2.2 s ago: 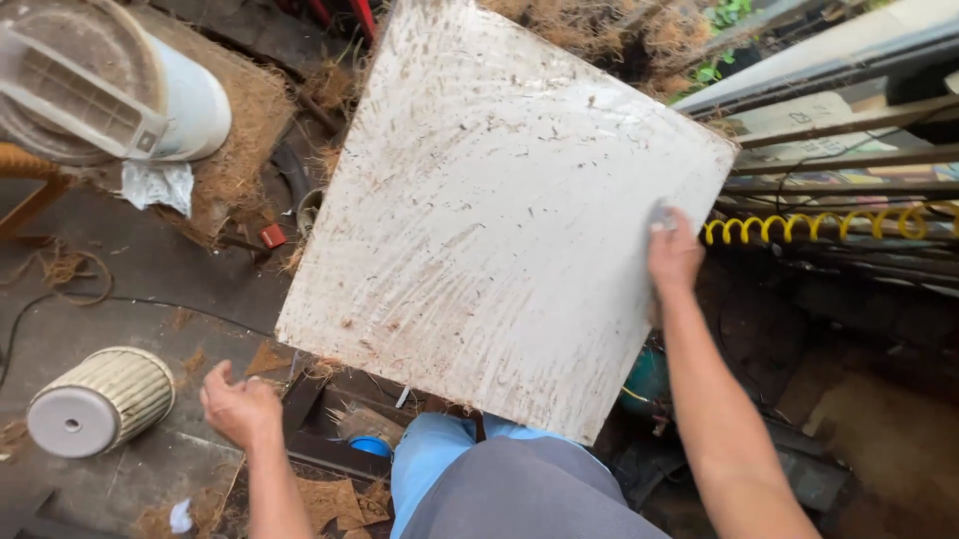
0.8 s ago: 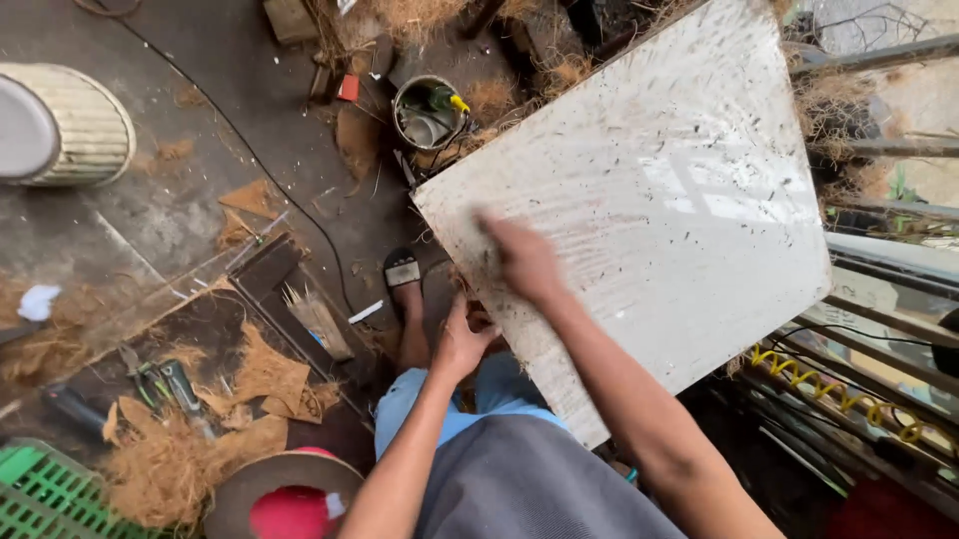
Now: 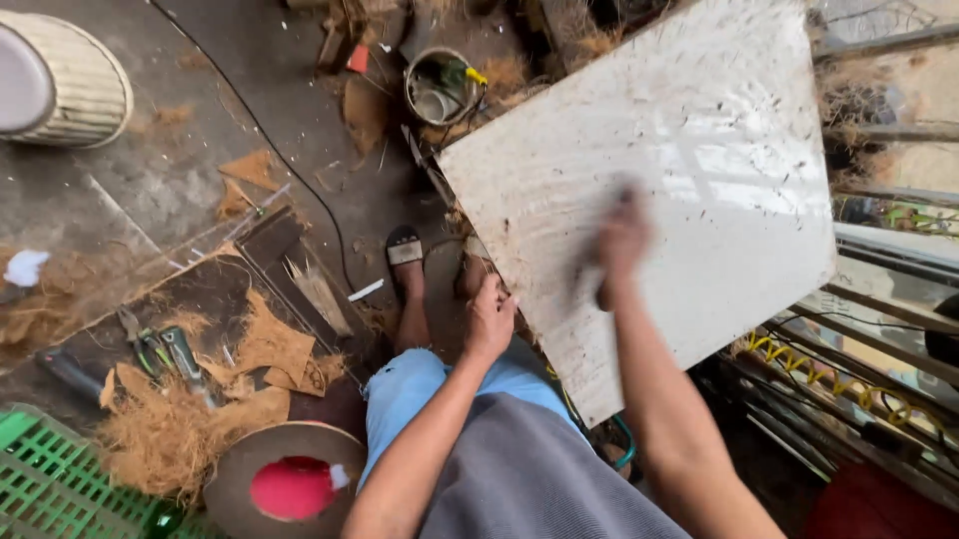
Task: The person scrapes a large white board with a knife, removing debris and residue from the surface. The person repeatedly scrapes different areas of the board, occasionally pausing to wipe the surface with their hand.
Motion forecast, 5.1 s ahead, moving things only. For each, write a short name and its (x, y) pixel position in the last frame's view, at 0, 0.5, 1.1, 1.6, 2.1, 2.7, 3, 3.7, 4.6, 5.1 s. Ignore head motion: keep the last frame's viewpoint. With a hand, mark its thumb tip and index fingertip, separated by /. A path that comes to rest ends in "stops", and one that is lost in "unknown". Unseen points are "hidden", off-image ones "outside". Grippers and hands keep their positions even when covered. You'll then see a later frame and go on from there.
wooden-handled knife: (611, 247) (653, 248) (557, 247) (590, 258) (628, 260) (498, 232) (618, 240) (459, 287) (660, 326) (456, 307)
left hand: (513, 300)/(501, 281) (516, 298)/(508, 290) (516, 302)/(511, 293) (537, 331)/(527, 328) (535, 336)/(518, 318) (530, 323)/(523, 326) (535, 336)/(517, 316) (439, 265)/(443, 277) (399, 238)/(423, 246) (537, 317)/(526, 307)
right hand: (615, 216)/(627, 186) (673, 209)/(690, 182) (565, 225)/(570, 190) (585, 230)/(599, 204) (635, 235)/(646, 209) (493, 236)/(500, 198) (625, 210)/(632, 174) (460, 290)/(447, 267) (668, 296)/(677, 276) (451, 295)/(424, 272)

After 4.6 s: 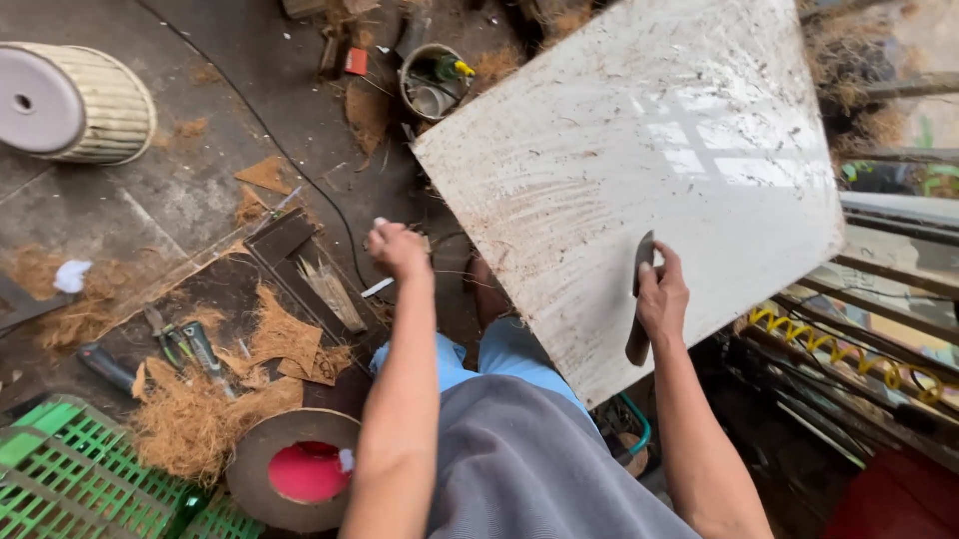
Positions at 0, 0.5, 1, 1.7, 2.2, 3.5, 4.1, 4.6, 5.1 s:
wooden-handled knife: (641, 296) (434, 283) (419, 257) (517, 261) (525, 258) (522, 246) (453, 228) (546, 184) (603, 169)
left hand: (380, 221)/(404, 228) (519, 292)/(509, 284) (522, 313)/(507, 303) (528, 328)/(509, 301) (532, 320)/(510, 282) (535, 329)/(510, 297) (530, 340)/(506, 310) (533, 330)/(504, 299) (530, 331)/(505, 301)
right hand: (647, 265)/(657, 246) (428, 272)/(401, 250) (409, 251)/(390, 225) (526, 255)/(517, 231) (525, 249)/(519, 220) (523, 237)/(526, 207) (442, 227)/(438, 215) (548, 167)/(550, 150) (603, 150)/(610, 114)

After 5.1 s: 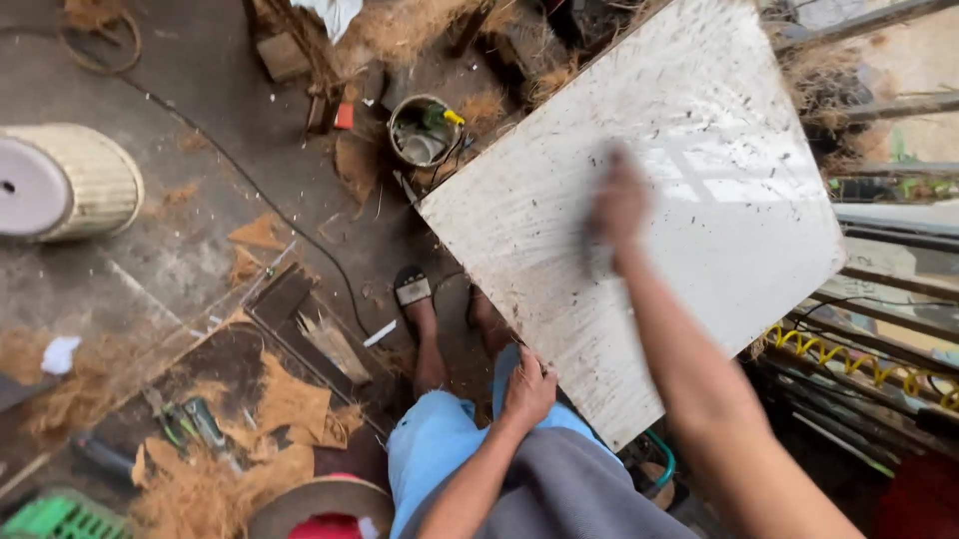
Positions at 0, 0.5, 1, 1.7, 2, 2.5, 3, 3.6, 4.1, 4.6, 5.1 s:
wooden-handled knife: (610, 207) (656, 200) (672, 174) (566, 265) (578, 294) (780, 262) (666, 221) (688, 300) (754, 266) (780, 195) (757, 200)
left hand: (556, 376)/(526, 346) (550, 374)/(519, 346) (553, 375)/(517, 347) (528, 258)/(507, 237) (552, 278)/(542, 298) (623, 345)/(635, 287) (610, 355)/(617, 291) (649, 268)/(682, 254) (681, 243)/(707, 200) (669, 256)/(688, 210) (671, 254)/(686, 207)
right hand: (608, 189)/(610, 154) (664, 176)/(659, 167) (682, 135)/(689, 113) (560, 261)/(546, 237) (593, 286)/(577, 262) (803, 224)/(814, 217) (669, 178)/(674, 159) (683, 312)/(694, 302) (755, 290)/(751, 267) (778, 208)/(780, 188) (765, 216)/(759, 198)

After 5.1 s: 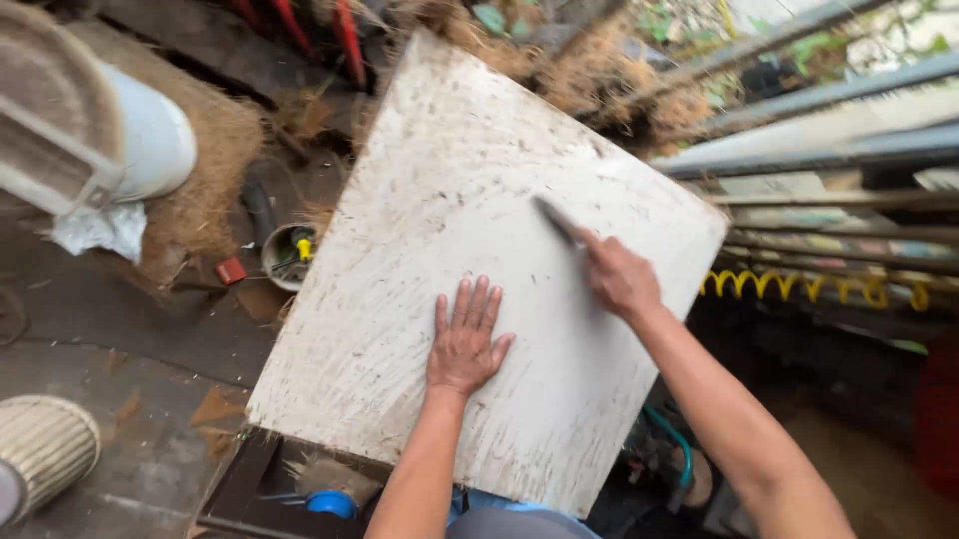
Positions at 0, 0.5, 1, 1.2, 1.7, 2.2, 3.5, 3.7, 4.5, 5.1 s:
wooden-handled knife: (578, 241) (612, 166) (546, 225) (570, 166) (571, 204) (601, 148) (557, 159) (569, 168) (367, 120) (554, 321)
left hand: (514, 336)/(502, 289) (513, 336)/(501, 290) (515, 335)/(501, 289) (514, 334)/(502, 287) (513, 335)/(500, 288) (513, 337)/(502, 291) (433, 311)/(434, 263) (431, 308)/(431, 255) (427, 314)/(433, 277) (516, 313)/(540, 278)
right hand: (591, 258)/(582, 236) (617, 176)/(618, 164) (550, 238)/(547, 228) (570, 181)/(572, 176) (576, 217)/(573, 212) (598, 160)/(603, 147) (554, 165)/(571, 127) (573, 178)/(577, 147) (358, 127)/(348, 78) (578, 298)/(580, 293)

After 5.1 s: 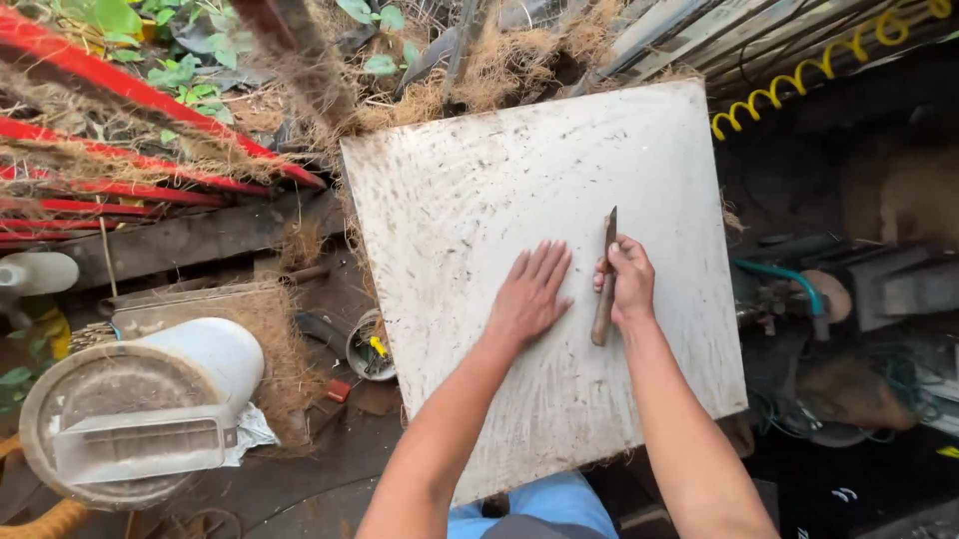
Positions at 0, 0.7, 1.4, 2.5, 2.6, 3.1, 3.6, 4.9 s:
wooden-handled knife: (607, 277) (604, 274) (600, 276) (597, 276) (595, 277) (599, 277) (611, 275) (645, 261)
left hand: (572, 298)/(570, 255) (615, 228)/(585, 200) (560, 260)/(550, 258) (451, 272)/(420, 229) (538, 325)/(537, 275) (510, 268)/(520, 228) (461, 209)/(420, 172) (517, 253)/(520, 222)
right hand: (613, 245)/(612, 239) (600, 250)/(596, 254) (604, 249)/(599, 251) (604, 249)/(600, 251) (601, 250)/(598, 252) (606, 251)/(601, 253) (618, 246)/(610, 252) (650, 267)/(645, 251)

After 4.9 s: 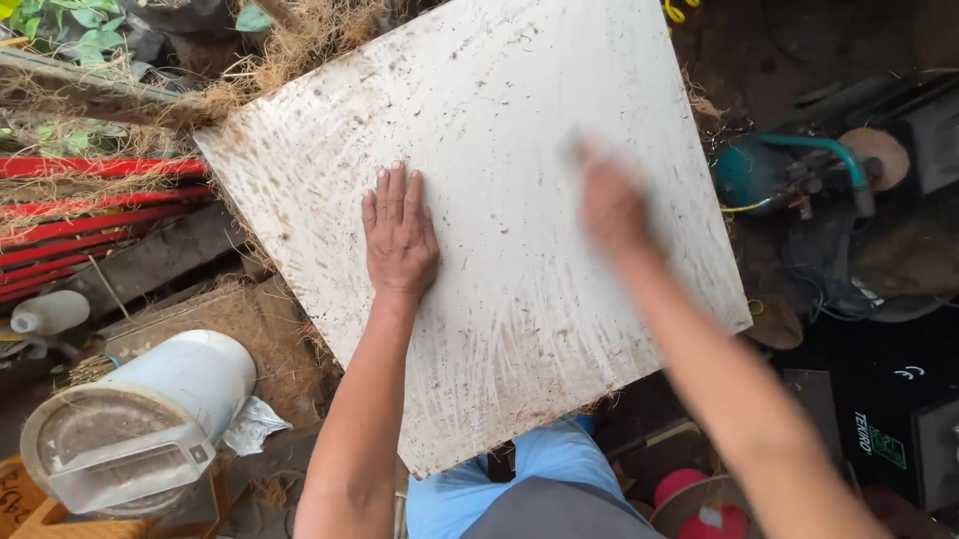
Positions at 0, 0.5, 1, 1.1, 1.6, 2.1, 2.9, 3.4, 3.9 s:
wooden-handled knife: (590, 183) (636, 308) (625, 341) (488, 425) (485, 441) (487, 430) (676, 404) (661, 434) (612, 438)
left hand: (425, 211)/(418, 173) (476, 251)/(460, 197) (488, 250)/(464, 189) (491, 248)/(473, 189) (485, 248)/(463, 188) (490, 248)/(469, 187) (488, 263)/(459, 196) (498, 262)/(470, 194) (484, 255)/(455, 184)
right hand: (596, 189)/(591, 170) (641, 303)/(649, 282) (622, 334)/(631, 304) (457, 413)/(452, 387) (464, 428)/(437, 400) (476, 404)/(476, 390) (689, 402)/(705, 375) (669, 443)/(682, 418) (611, 402)/(609, 443)

